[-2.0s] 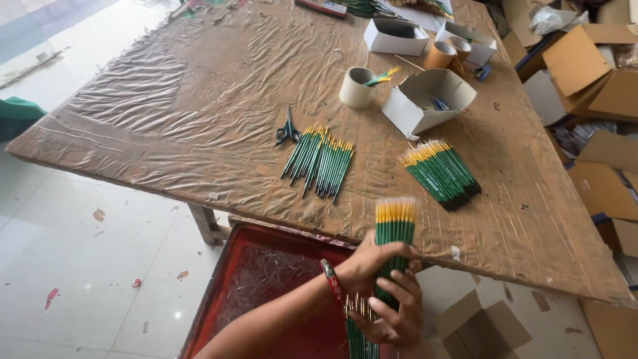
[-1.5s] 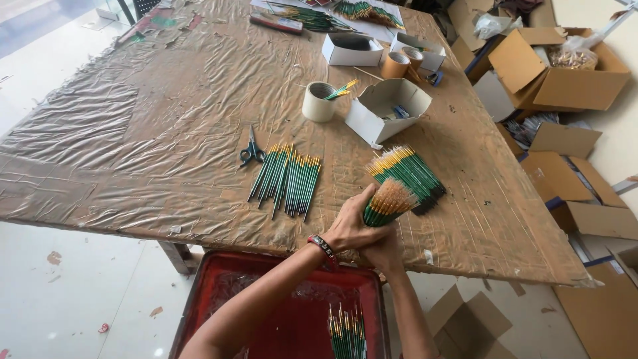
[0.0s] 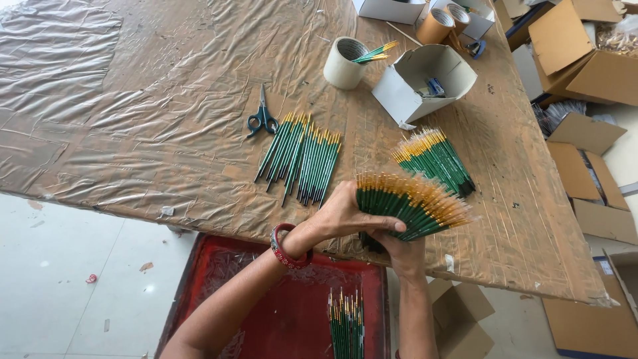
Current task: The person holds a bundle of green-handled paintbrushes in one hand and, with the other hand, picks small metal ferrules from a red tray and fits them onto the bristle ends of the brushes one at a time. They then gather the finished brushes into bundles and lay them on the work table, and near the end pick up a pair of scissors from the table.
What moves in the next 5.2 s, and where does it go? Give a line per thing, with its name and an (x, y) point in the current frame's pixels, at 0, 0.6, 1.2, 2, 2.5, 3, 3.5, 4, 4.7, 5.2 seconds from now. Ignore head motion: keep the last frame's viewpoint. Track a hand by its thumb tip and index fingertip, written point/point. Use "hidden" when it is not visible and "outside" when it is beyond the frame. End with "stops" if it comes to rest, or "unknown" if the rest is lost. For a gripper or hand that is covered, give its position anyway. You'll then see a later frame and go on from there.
large bundle of green paintbrushes: (404, 209) (398, 207) (385, 206) (419, 172) (401, 174) hidden hidden hidden hidden hidden
small bundle of green paintbrushes: (347, 327) (347, 327) (347, 327) (347, 327) (347, 327) (347, 327) (341, 318) (342, 326) (398, 320) (332, 308)
left hand: (400, 226)/(399, 195) (396, 224)/(395, 195) (394, 236)/(392, 200) (395, 226)/(391, 192) (383, 216)/(378, 190) (372, 195)/(364, 178) (373, 191)/(369, 181) (373, 186)/(368, 181) outside/(355, 338) (304, 345)/(296, 333)
right hand: (374, 229)/(385, 211) (372, 233)/(382, 212) (361, 234)/(368, 219) (405, 190)/(435, 164) (383, 198)/(420, 160) (353, 309)/(358, 290) (330, 325)/(360, 295) (338, 329)/(350, 314) (382, 309)/(380, 323) (311, 300)/(317, 309)

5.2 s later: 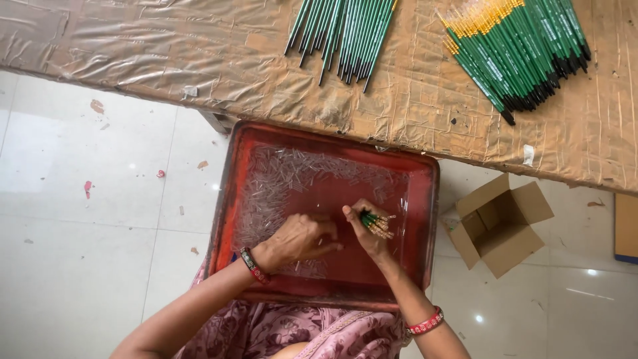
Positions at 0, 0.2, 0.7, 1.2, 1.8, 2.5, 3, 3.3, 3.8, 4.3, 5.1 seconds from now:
small bundle of green paintbrushes: (371, 221) (359, 214) (357, 198) (393, 243) (534, 147) (509, 173) (398, 243) (393, 251) (540, 154) (538, 70) hidden
red plastic tray: (324, 214) (324, 214) (324, 214) (324, 214) (324, 214) (324, 214) (324, 214) (324, 214) (324, 214) (332, 200) (342, 223)
left hand: (338, 250)/(331, 238) (370, 240)/(357, 193) (378, 178)/(373, 205) (427, 238)/(403, 254) (386, 250)/(383, 255) (395, 242)/(393, 254) (415, 225)/(409, 263) (421, 224)/(413, 261) (343, 212)/(348, 184) (257, 180)/(239, 161) (270, 209)/(256, 204)
right hand: (348, 210)/(354, 218) (361, 205)/(350, 205) (348, 223)/(366, 209) (322, 290)/(355, 277) (582, 104)/(545, 149) (498, 150)/(479, 179) (336, 306)/(361, 301) (409, 272)/(395, 239) (512, 181)/(503, 185) (546, 55)/(575, 34) (458, 253)/(455, 245)

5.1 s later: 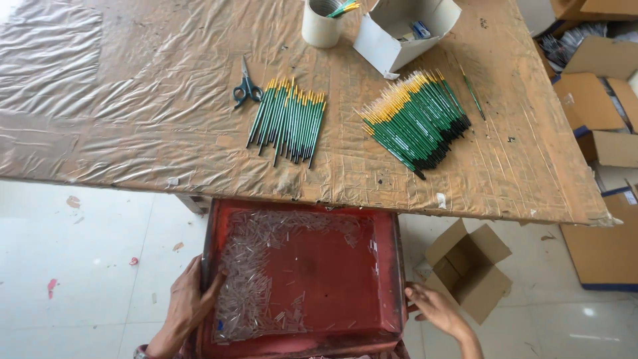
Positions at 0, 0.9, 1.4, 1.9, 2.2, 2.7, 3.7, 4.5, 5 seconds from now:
red plastic tray: (302, 279) outside (626, 294) (566, 184) (544, 170) (539, 130) stops
left hand: (225, 270)/(212, 269) (459, 358)/(444, 325) (433, 291)/(440, 266) (225, 209)/(222, 183) (199, 140)/(192, 115) outside (249, 66)/(249, 54) (250, 72)/(241, 48) (238, 32)/(226, 2)

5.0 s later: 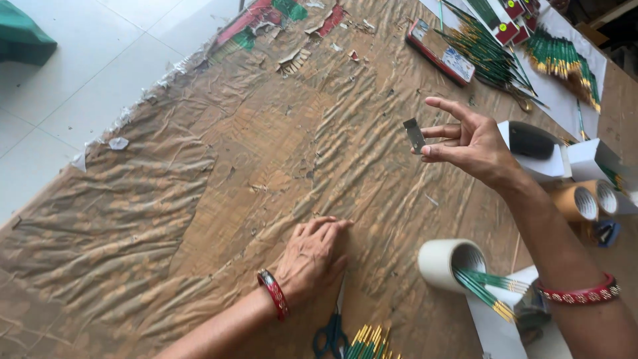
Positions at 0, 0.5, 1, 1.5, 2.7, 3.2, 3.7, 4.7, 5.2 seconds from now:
small flat metal blade: (414, 136) outside outside outside outside outside outside outside outside
dark-handled scissors: (334, 327) (334, 327) (334, 327) (334, 327) (334, 327) (334, 327) (334, 327) (371, 306) (340, 315)
left hand: (346, 261)/(348, 224) (341, 270)/(338, 238) outside outside outside outside outside (371, 326)/(363, 312) (394, 339)/(367, 324)
right hand: (428, 149)/(428, 100) outside outside outside unknown

